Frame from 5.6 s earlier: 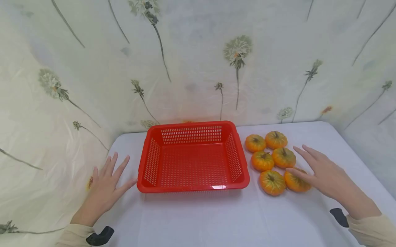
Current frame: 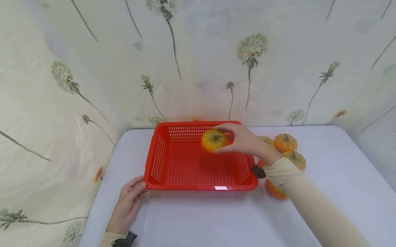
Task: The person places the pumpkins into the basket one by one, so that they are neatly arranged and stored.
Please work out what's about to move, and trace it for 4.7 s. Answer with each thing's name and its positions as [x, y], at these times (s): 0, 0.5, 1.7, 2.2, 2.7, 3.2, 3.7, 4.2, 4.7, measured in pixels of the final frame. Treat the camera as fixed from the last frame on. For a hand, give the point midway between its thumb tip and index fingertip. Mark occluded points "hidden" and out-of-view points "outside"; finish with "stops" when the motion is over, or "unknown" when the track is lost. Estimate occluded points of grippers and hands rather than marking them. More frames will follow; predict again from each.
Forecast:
small orange pumpkin: [215, 141] [198, 144] [181, 150] stops
right hand: [220, 140] [205, 143] [188, 149] [186, 149] [187, 148] [186, 146] [186, 144] [188, 141] [199, 142]

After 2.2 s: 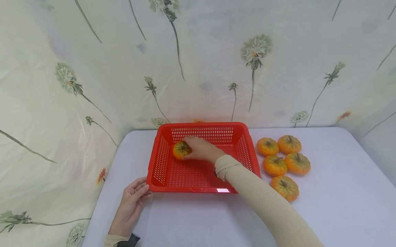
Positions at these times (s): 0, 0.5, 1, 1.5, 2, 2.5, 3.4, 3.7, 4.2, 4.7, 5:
right hand: [189, 150] [189, 149] [189, 148] [189, 146] [191, 143] [203, 144] [247, 154] [261, 161] [279, 172] [284, 180] [285, 183]

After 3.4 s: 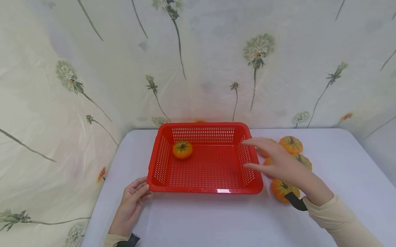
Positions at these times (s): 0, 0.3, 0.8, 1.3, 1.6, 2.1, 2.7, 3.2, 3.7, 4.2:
small orange pumpkin: [285, 190] [285, 190] [285, 190] [285, 190] [286, 190] [286, 191] [286, 190] [287, 186] [288, 178] [281, 169]
right hand: [249, 154] [263, 162] [280, 172] [286, 181] [286, 183] [286, 184] [286, 185] [288, 181] [290, 174] [283, 166]

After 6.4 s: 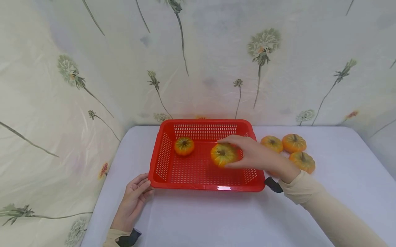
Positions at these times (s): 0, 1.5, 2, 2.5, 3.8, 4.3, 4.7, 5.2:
small orange pumpkin: [224, 155] [191, 164] [186, 167] stops
right hand: [228, 155] [196, 163] [191, 165] [190, 167] [190, 165] [194, 160] [199, 155] [214, 148]

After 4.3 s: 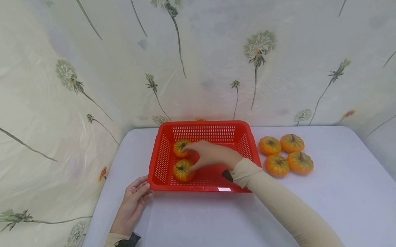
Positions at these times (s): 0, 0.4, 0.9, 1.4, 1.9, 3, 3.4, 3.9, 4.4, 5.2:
right hand: [193, 161] [198, 156] [212, 149] [237, 144] [259, 149] [279, 159] [277, 162] [272, 164] [272, 164] [277, 158]

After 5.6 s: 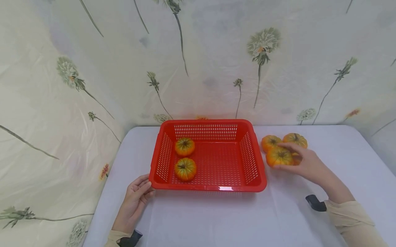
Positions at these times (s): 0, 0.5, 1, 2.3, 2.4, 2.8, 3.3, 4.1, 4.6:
small orange pumpkin: [280, 157] [275, 151] [264, 148] [238, 142] [236, 142] [228, 141] [219, 141] [210, 142] [207, 143]
right hand: [281, 154] [274, 148] [265, 146] [238, 142] [237, 142] [230, 140] [220, 141] [213, 141] [210, 142]

